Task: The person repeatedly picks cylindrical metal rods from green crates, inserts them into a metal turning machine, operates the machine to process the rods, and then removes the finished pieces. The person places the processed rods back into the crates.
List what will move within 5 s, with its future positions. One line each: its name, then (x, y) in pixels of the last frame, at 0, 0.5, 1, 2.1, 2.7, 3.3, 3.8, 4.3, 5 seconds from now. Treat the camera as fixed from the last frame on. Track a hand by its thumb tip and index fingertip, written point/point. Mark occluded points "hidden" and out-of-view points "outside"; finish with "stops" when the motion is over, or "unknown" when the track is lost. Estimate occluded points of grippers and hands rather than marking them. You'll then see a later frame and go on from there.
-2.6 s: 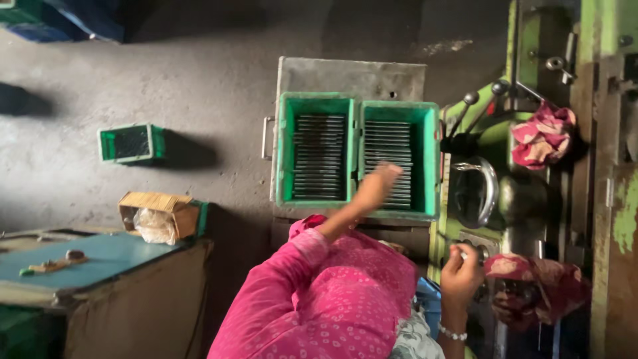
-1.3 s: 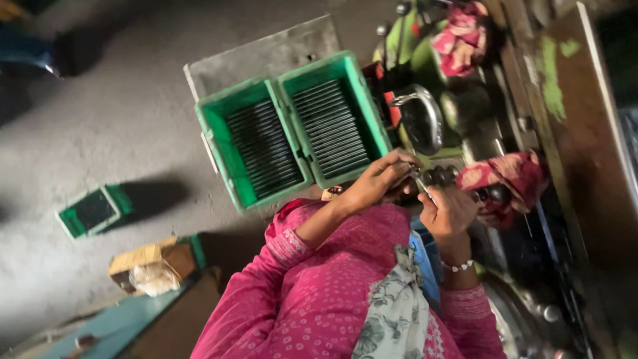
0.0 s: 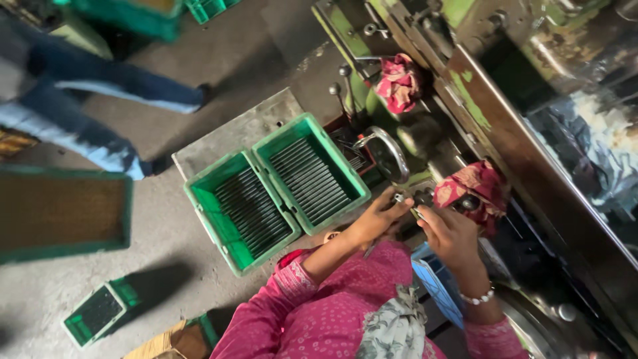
steel rod: (397, 201) (400, 202) (402, 195) outside (631, 143) (602, 147) (613, 134) (623, 132) (618, 118)
metal driving dog clamp: (409, 206) (413, 208) (422, 209) outside (625, 108) (601, 108) (617, 104) (622, 106) (612, 91)
metal driving dog clamp: hidden hidden hidden outside outside (632, 93) (613, 103) (619, 103) (604, 93)
left hand: (409, 203)/(409, 200) (424, 212)/(408, 178) (426, 212)/(422, 211) outside outside (627, 110)/(622, 109) (626, 110)/(621, 107) (627, 109)/(621, 109) (623, 96)/(620, 89)
right hand: (424, 218)/(424, 207) (424, 223)/(432, 214) (425, 219)/(460, 231) outside outside outside outside outside outside

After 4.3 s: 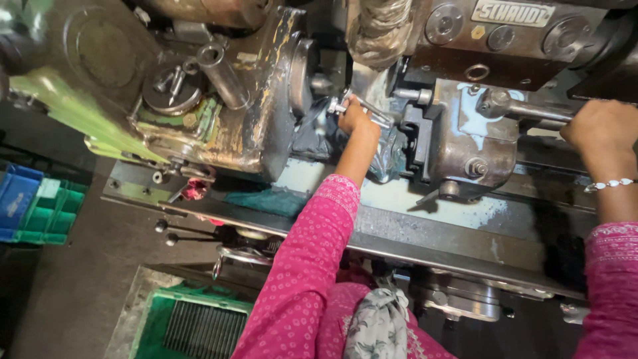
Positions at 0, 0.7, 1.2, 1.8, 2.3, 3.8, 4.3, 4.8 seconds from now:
steel rod: (370, 108) (363, 97) (364, 95) (362, 93) (365, 86) (385, 65) (385, 65) hidden
steel rod: (367, 118) (368, 109) (368, 110) (361, 107) (362, 102) (227, 309) (231, 351) outside
metal driving dog clamp: (348, 97) (337, 88) (338, 89) (334, 91) (335, 83) (346, 67) (346, 67) hidden
metal driving dog clamp: (334, 106) (326, 101) (327, 104) (324, 108) (327, 105) (229, 297) (240, 340) (216, 355)
steel tailstock lever: (538, 112) (538, 112) (536, 112) (535, 113) (535, 116) (588, 96) (588, 96) hidden
left hand: (352, 97)/(351, 97) (346, 86)/(340, 83) (347, 88)/(341, 86) (337, 87)/(339, 85) (340, 82)/(341, 80) (250, 289)/(239, 274) (258, 323)/(252, 333) (220, 345)/(216, 350)
right hand: (565, 130)/(587, 125) (572, 125)/(588, 123) (565, 128)/(586, 124) (563, 131)/(586, 125) (551, 144)/(579, 142) (356, 279)/(351, 274) (278, 311)/(268, 322) (246, 330)/(245, 344)

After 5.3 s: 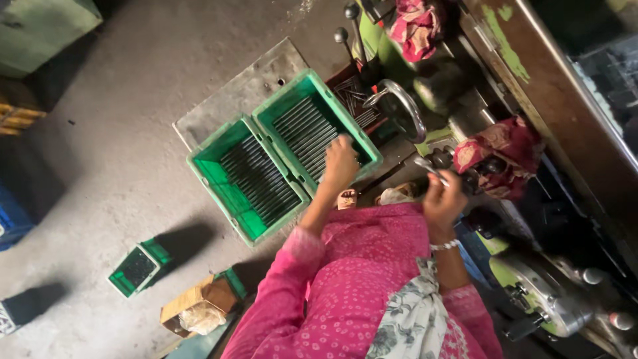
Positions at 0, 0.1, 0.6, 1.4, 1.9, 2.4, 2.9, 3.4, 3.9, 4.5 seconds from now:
steel rod: hidden hidden hidden hidden (362, 149) (411, 174) (406, 188) (400, 203) (445, 185) (466, 185)
metal driving dog clamp: (430, 168) (450, 175) (451, 199) (438, 196) (435, 176) (428, 185) (426, 222) (436, 183) (461, 194) (490, 208)
left hand: (348, 150)/(347, 137) (332, 134)/(335, 120) (316, 150)/(314, 138) (266, 164)/(264, 156) (361, 155)/(365, 148) (411, 166)/(427, 170) (416, 233)/(423, 214) (413, 166)/(411, 186) (463, 200)/(451, 187) (478, 207)/(467, 208)
right hand: (435, 173)/(439, 170) (453, 179)/(458, 179) (455, 201)/(460, 202) (440, 196)/(443, 196) (429, 172)/(433, 171) (430, 188)/(438, 186) (428, 211)/(426, 224) (453, 204)/(463, 198) (463, 219)/(482, 213) (507, 226)/(530, 248)

